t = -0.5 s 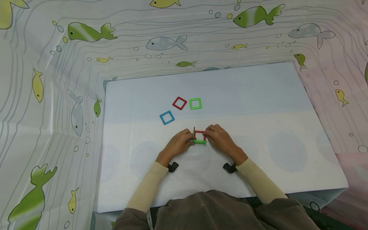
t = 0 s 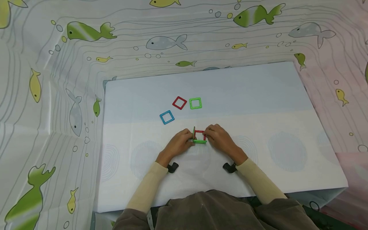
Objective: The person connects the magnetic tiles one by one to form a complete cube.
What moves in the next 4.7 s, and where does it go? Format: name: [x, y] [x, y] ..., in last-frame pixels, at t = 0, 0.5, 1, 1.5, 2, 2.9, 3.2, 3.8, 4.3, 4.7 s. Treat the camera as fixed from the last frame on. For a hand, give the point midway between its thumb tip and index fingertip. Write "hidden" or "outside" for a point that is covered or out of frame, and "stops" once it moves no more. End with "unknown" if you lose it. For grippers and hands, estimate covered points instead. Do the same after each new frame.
green square magnetic tile: [195, 103] [195, 103] [195, 103] [195, 103] [195, 103] [195, 103] [196, 105] [197, 106] [200, 109] [205, 111]
right hand: [201, 135] [202, 135] [202, 134] [202, 135] [203, 117] [193, 99] [193, 101] [195, 102] [199, 104] [206, 108]

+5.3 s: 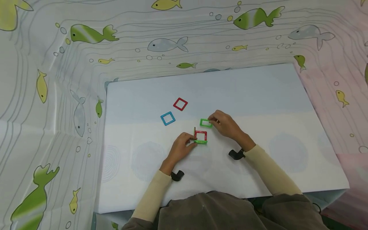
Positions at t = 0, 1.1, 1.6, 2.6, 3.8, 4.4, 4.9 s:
green square magnetic tile: [206, 123] [203, 128] stops
right hand: [206, 122] [204, 127] [203, 128] [202, 129] [202, 130] [206, 135] [207, 135]

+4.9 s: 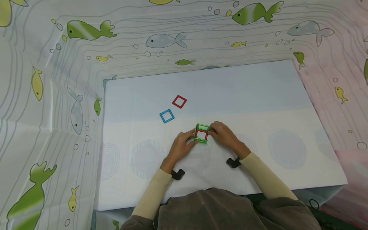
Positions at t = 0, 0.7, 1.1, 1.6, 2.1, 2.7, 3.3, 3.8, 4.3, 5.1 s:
left hand: [193, 136] [193, 136] [193, 137] [193, 137] [193, 136] [193, 136] [193, 137] [193, 139] [192, 142] [193, 145]
right hand: [206, 133] [205, 132] [204, 131] [204, 131] [204, 131] [203, 131] [204, 131] [208, 129] [206, 121] [192, 108]

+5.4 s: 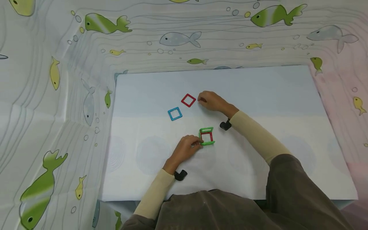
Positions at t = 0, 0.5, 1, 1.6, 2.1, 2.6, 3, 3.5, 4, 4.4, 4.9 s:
red square magnetic tile: [189, 100] [189, 100] [188, 101] [187, 101] [186, 102] [187, 103] [189, 101] [201, 100] [231, 110] [231, 122] [225, 128]
left hand: [200, 145] [199, 146] [199, 146] [199, 147] [199, 147] [199, 147] [199, 147] [198, 145] [198, 137] [201, 138] [202, 139]
right hand: [196, 102] [189, 102] [185, 101] [185, 102] [185, 102] [184, 100] [186, 97] [201, 97] [231, 108] [233, 120] [227, 127]

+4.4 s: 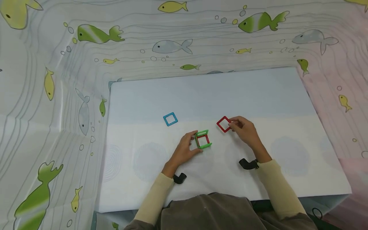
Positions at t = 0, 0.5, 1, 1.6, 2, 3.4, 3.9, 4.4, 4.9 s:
red square magnetic tile: [224, 125] [219, 130] [215, 133] [212, 133] [211, 134] [209, 134] stops
right hand: [226, 122] [220, 129] [215, 132] [212, 133] [211, 133] [208, 134] stops

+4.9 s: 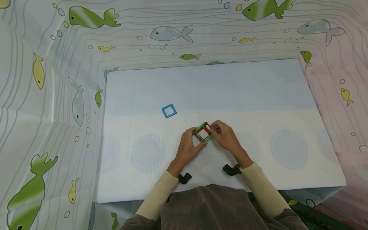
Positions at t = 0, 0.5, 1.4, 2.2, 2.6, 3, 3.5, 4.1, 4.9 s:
blue square magnetic tile: [169, 111] [169, 111] [169, 111] [169, 111] [169, 111] [169, 111] [168, 111] [169, 110] [179, 97]
right hand: [207, 128] [207, 131] [207, 132] [192, 106] [173, 102] [166, 104] [164, 108] [167, 106] [180, 95]

